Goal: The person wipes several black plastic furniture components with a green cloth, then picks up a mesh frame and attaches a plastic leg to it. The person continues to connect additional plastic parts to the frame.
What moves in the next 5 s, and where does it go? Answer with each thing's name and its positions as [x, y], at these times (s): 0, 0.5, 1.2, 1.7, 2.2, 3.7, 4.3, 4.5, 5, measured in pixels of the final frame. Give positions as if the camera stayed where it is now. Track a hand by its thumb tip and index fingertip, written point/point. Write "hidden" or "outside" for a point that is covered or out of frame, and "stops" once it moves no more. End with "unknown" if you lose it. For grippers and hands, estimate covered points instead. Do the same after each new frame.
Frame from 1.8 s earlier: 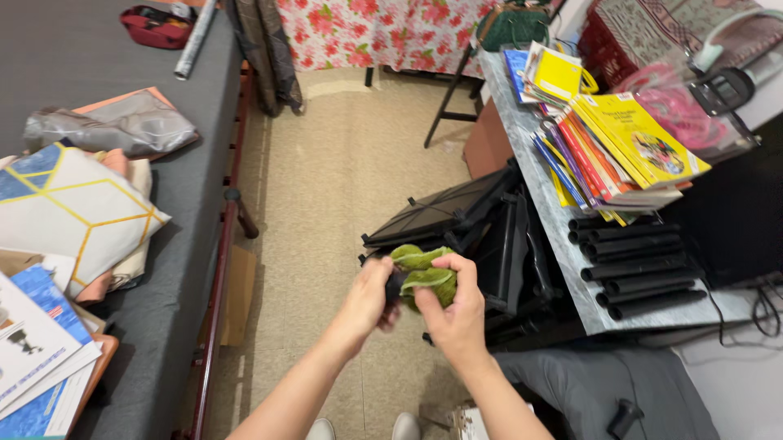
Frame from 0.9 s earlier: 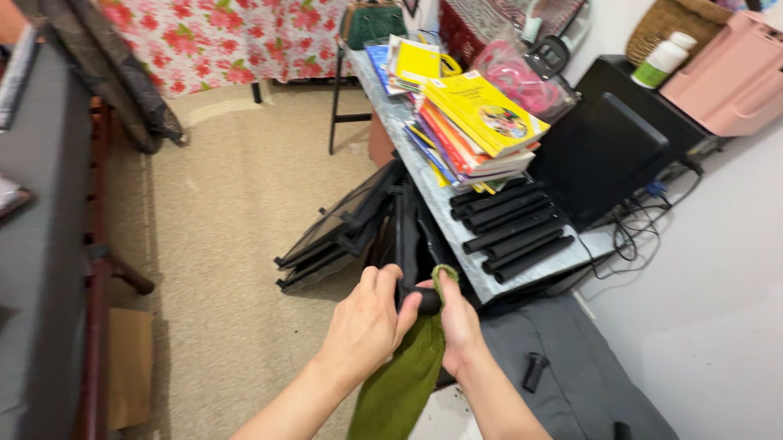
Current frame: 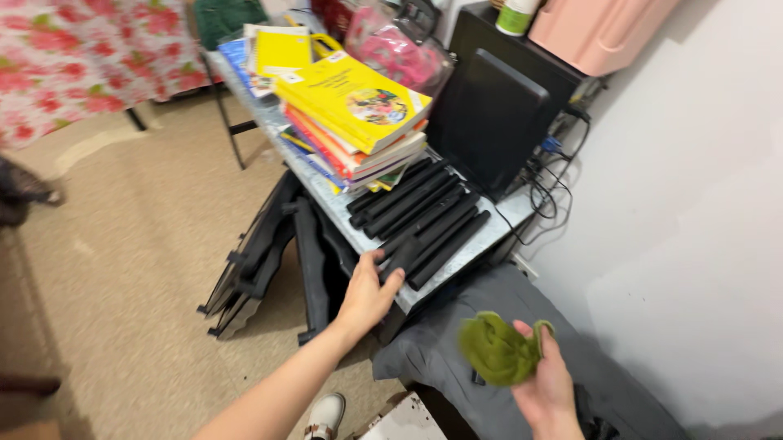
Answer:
green cloth: [499, 350] [478, 397] [486, 404] outside outside outside [496, 432] [422, 392] outside
short black flared plastic leg: [394, 259] [403, 208] [429, 224] stops
short black flared plastic leg: [479, 362] [479, 362] [479, 362] [479, 362] [479, 362] [449, 380] [387, 390] [343, 407] outside
left hand: [400, 272]/[379, 253] [418, 242]/[411, 210] [470, 279]/[475, 254] [456, 289]/[474, 278] [479, 367]/[487, 335] [457, 392]/[436, 366] [378, 371]/[379, 381] [329, 384]/[336, 398] outside
right hand: [547, 331]/[521, 325] [541, 391]/[529, 384] [521, 399]/[509, 389] outside outside [506, 398]/[505, 391] [520, 392]/[505, 381] [469, 389]/[448, 362] outside

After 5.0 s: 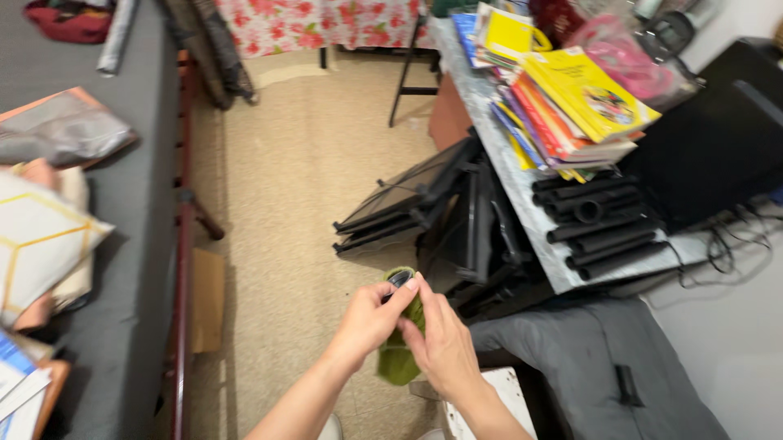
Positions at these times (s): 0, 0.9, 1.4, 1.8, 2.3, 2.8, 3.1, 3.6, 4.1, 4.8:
green cloth: [401, 342] [410, 339] [414, 334] [400, 287] [408, 350] [420, 355] [402, 332] [402, 310] [385, 283] [408, 299]
short black flared plastic leg: [399, 286] [393, 263] [393, 253] [375, 252] [378, 249] [387, 255] [386, 262] [384, 274] [380, 315] [381, 311]
left hand: [413, 283]/[411, 312] [407, 274]/[397, 278] [407, 263]/[400, 267] [395, 241]/[390, 227] [393, 239]/[383, 222] [414, 255]/[415, 240] [398, 249]/[398, 235] [376, 245]/[371, 243] [376, 268]/[403, 282] [375, 277]/[389, 314]
right hand: [404, 322]/[420, 275] [419, 250]/[398, 260] [418, 241]/[406, 252] [377, 303]/[388, 259] [381, 301]/[384, 260] [382, 319]/[365, 284] [374, 326]/[365, 311] [409, 262]/[401, 289] [390, 295]/[367, 256] [410, 263]/[402, 263]

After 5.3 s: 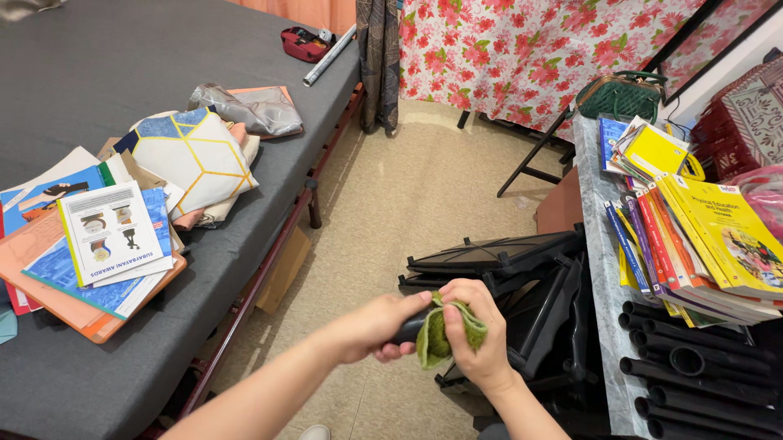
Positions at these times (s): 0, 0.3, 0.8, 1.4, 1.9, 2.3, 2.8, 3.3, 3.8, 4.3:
green cloth: [440, 332] [431, 355] [429, 348] [425, 355] [410, 297] [407, 294] [438, 305] [384, 370] [397, 391] [437, 339]
short black flared plastic leg: [412, 326] [420, 313] hidden hidden hidden [411, 255] [438, 264] [417, 282] [413, 310] [440, 298]
left hand: [430, 290]/[423, 333] [437, 306]/[411, 313] [433, 295]/[411, 309] [427, 290]/[406, 312] [406, 284]/[421, 316] [396, 279]/[397, 267] [420, 271]/[422, 263] [443, 288]/[443, 290] [427, 296]/[430, 303] [458, 302]/[456, 303]
right hand: [450, 308]/[448, 300] [440, 289]/[433, 299] [440, 287]/[431, 296] [447, 282]/[430, 300] [430, 291]/[432, 262] [423, 295]/[429, 261] [430, 290]/[453, 260] [380, 330]/[390, 302] [397, 368]/[382, 339] [413, 343]/[428, 328]

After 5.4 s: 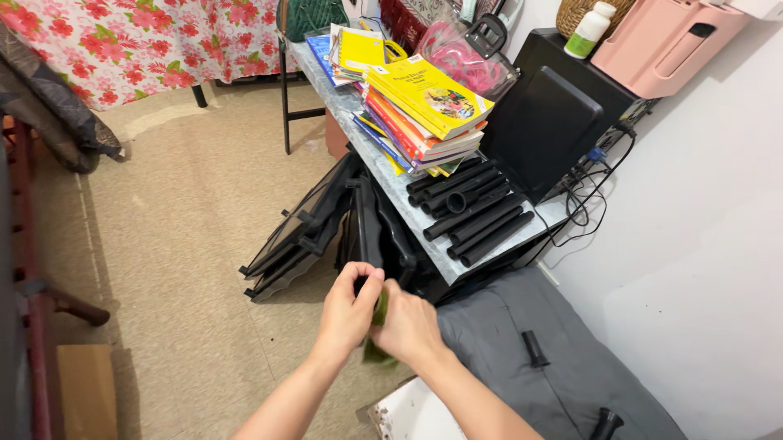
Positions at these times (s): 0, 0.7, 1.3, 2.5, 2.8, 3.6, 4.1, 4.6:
green cloth: [378, 330] [550, 330] [527, 346] [562, 346] [561, 395] [515, 377] [466, 378] [376, 319]
short black flared plastic leg: [362, 287] [478, 235] [481, 181] [501, 177] stops
short black flared plastic leg: [533, 348] [533, 348] [533, 348] [533, 348] [533, 348] [530, 336] [461, 311] [290, 339]
left hand: [379, 274]/[374, 277] [469, 246]/[458, 237] [476, 193]/[471, 175] [492, 241]/[488, 203] [498, 282]/[506, 248] [484, 306]/[491, 278] [446, 315]/[452, 319] [277, 336]/[291, 334]
right hand: [367, 323]/[382, 293] [557, 317]/[560, 306] [524, 344]/[528, 337] [579, 334]/[590, 327] [580, 374]/[574, 387] [516, 351]/[514, 344] [459, 351]/[447, 312] [383, 296]/[380, 285]

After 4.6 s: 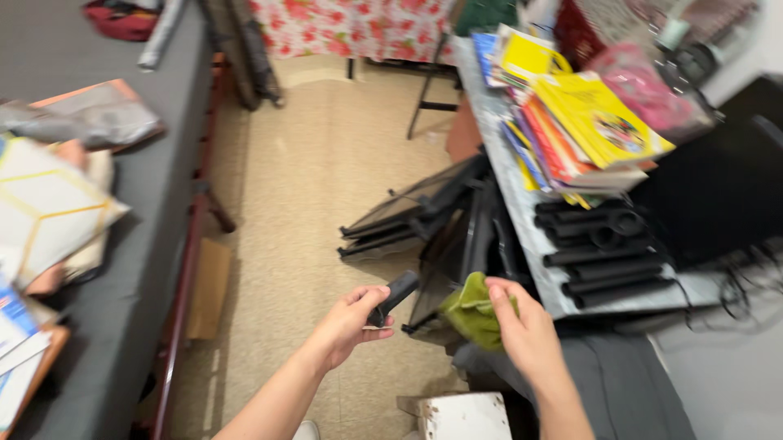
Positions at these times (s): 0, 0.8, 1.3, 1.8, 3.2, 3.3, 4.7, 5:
green cloth: [475, 312] [373, 311] [366, 320] [357, 285] [388, 373] [394, 364] [366, 325] [378, 349]
short black flared plastic leg: [393, 297] [336, 342] [316, 274] hidden hidden hidden hidden hidden
left hand: [384, 290]/[391, 294] [340, 312]/[337, 327] [312, 242]/[312, 259] [329, 242]/[340, 265] [315, 274]/[326, 296] [321, 270]/[330, 297] [323, 241]/[335, 271] [340, 253]/[346, 280]
right hand: [492, 293]/[487, 282] [389, 259]/[366, 266] [404, 306]/[406, 301] [362, 317]/[358, 281] [350, 354]/[335, 336] [358, 343]/[338, 325] [344, 317]/[350, 292] [346, 340]/[336, 317]

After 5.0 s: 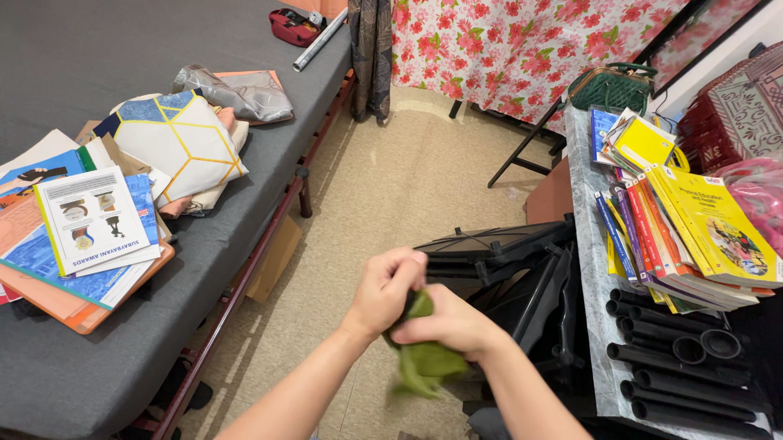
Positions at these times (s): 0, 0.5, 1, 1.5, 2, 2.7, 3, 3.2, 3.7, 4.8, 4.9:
green cloth: [425, 354] [414, 351] [420, 316] [417, 338] [476, 302] [450, 273] [445, 267] [443, 259] [458, 255] [443, 272] [452, 267]
short black flared plastic leg: hidden hidden hidden [412, 276] [393, 294] [413, 318] [416, 318] [425, 321] [431, 309] [430, 289] [428, 283]
left hand: [422, 257]/[417, 283] [421, 259]/[417, 284] [405, 252]/[404, 275] [425, 270]/[426, 268] [391, 263]/[405, 289] [404, 277]/[434, 328] [409, 281]/[425, 327] [417, 281]/[431, 317] [423, 279]/[438, 328] [426, 278]/[418, 261] [419, 272]/[420, 266]
right hand: [400, 335]/[394, 313] [395, 335]/[402, 310] [389, 323]/[402, 302] [452, 275]/[406, 286] [512, 278]/[477, 277] [427, 257]/[433, 258] [420, 254]/[427, 252] [424, 249]/[436, 249] [440, 241]/[444, 245] [451, 218]/[449, 237] [475, 206]/[453, 221]

